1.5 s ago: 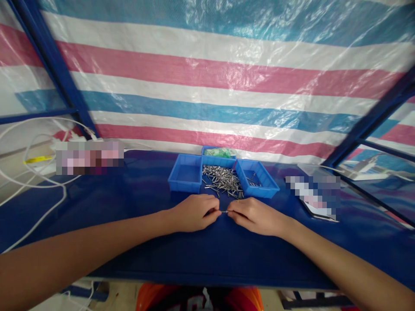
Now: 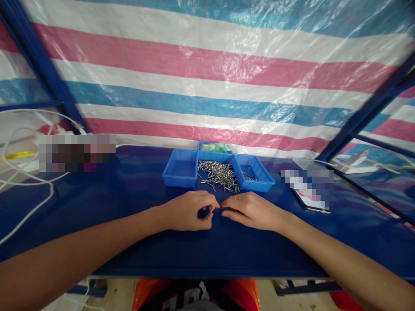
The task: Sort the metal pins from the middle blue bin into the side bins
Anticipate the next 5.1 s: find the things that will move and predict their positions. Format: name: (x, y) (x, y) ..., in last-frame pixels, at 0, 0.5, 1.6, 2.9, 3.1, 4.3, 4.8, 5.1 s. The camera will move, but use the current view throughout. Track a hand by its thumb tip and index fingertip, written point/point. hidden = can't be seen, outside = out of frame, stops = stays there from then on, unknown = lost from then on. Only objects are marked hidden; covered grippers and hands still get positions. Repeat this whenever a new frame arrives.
left hand: (209, 215)/(213, 214) (212, 212)/(209, 211) (212, 204)/(207, 206) (219, 218)/(228, 205) (219, 216)/(229, 202) (214, 208)/(210, 208) (212, 210)/(206, 211) (212, 211)/(206, 211)

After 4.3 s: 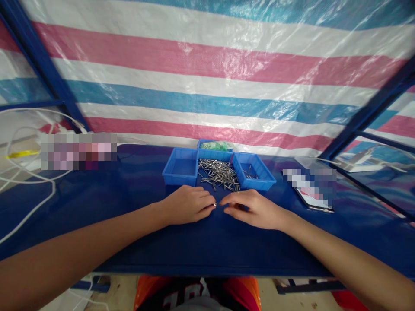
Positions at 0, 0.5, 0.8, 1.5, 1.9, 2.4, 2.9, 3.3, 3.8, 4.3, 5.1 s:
small metal pin: (215, 205) (215, 207) (214, 206) (218, 206) (219, 202) (220, 201) (235, 182) (253, 166) hidden hidden hidden
left hand: (214, 207)/(210, 207) (212, 209)/(206, 209) (212, 209)/(206, 210) (211, 209)/(206, 209) (213, 202)/(209, 202) (214, 201)/(214, 202) (207, 199)/(208, 198) (205, 197)/(207, 195) (204, 197)/(205, 196) (201, 200)/(204, 199) (203, 202)/(204, 201)
right hand: (226, 212)/(220, 208) (223, 211)/(222, 213) (224, 209)/(226, 215) (227, 207)/(226, 212) (228, 206)/(226, 211) (227, 206)/(225, 209) (239, 185)/(234, 186) (254, 166)/(252, 169) (253, 166)/(250, 170) (215, 217)/(206, 199) (220, 205)/(210, 199)

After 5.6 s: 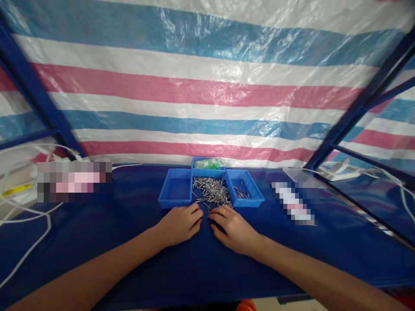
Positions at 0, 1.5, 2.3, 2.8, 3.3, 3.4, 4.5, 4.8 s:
small metal pin: hidden (216, 214) (212, 220) stops
left hand: (200, 218)/(200, 217) (199, 210)/(200, 210) (208, 223)/(208, 223) (206, 224)/(205, 227) stops
right hand: (213, 222)/(206, 216) (219, 220)/(217, 219) (216, 220)/(218, 225) (215, 224)/(217, 228) stops

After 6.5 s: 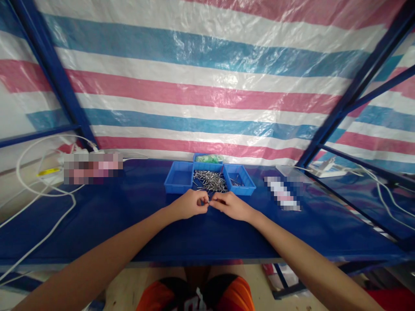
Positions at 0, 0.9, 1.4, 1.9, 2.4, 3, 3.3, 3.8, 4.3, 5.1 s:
small metal pin: (209, 203) (209, 206) (210, 204) (208, 208) (208, 214) (207, 212) (208, 213) stops
left hand: (207, 207)/(207, 208) (204, 209)/(204, 211) (208, 205)/(207, 206) (203, 210)/(203, 212) (202, 212)/(202, 214) (205, 212)/(206, 214) (204, 215)/(204, 216) (204, 211)/(203, 212) (207, 209)/(209, 209) (211, 211)/(211, 211)
right hand: (210, 205)/(213, 209) (213, 207)/(212, 209) (212, 209)/(211, 209) (213, 210)/(212, 213) (212, 212)/(211, 215) (211, 213)/(207, 211) (210, 214)/(208, 212) (213, 209)/(210, 210) (208, 214)/(211, 215) (211, 211)/(213, 217)

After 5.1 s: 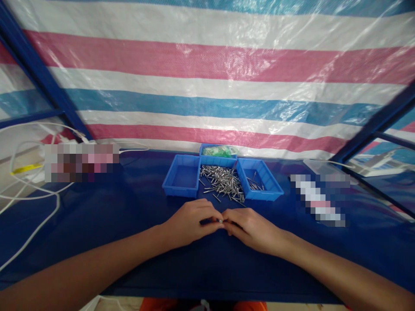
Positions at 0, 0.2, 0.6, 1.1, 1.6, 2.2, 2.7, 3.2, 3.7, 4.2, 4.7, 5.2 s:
small metal pin: (221, 221) (221, 220) (187, 175) (180, 183) stops
small metal pin: (217, 198) (217, 198) (217, 198) (218, 216) (216, 221) (221, 226) (218, 225) (223, 220) (221, 217) (220, 216) (221, 218) (222, 225)
left hand: (223, 225)/(222, 223) (220, 224)/(222, 223) (187, 176)/(188, 174) (214, 224)/(215, 218) (211, 222)/(211, 223) (219, 228)/(220, 229) (215, 225)/(219, 227) (216, 221)/(220, 222) (217, 222)/(216, 222) (215, 221)/(214, 221) (216, 221)/(215, 221) (220, 228)/(222, 229)
right hand: (223, 224)/(225, 231) (223, 224)/(223, 227) (223, 220)/(214, 206) (227, 221)/(217, 224) (227, 223)/(218, 226) (224, 227)/(223, 232) (223, 226)/(222, 228) (224, 223)/(222, 223) (225, 219)/(224, 221) (227, 220)/(225, 219) (227, 222)/(227, 226) (222, 228)/(226, 233)

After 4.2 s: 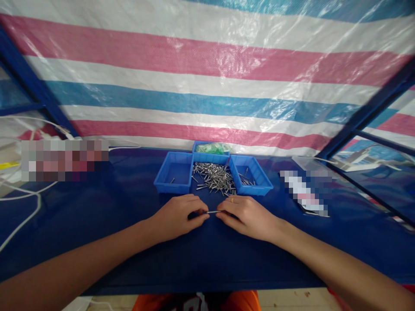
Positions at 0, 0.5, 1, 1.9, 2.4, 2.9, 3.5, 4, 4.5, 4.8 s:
left hand: (207, 216)/(206, 216) (208, 216)/(207, 216) (211, 223)/(214, 224) (208, 219)/(207, 218) (209, 217)/(208, 219) (209, 215)/(210, 216) (207, 216)/(207, 218) (207, 219)/(206, 221) stops
right hand: (219, 215)/(217, 214) (219, 217)/(219, 221) (214, 222)/(218, 227) (219, 215)/(217, 215) (217, 222)/(217, 222) (218, 219)/(218, 219) (218, 224)/(215, 219) (217, 227)/(212, 222) (217, 226)/(211, 221) (215, 229)/(211, 222)

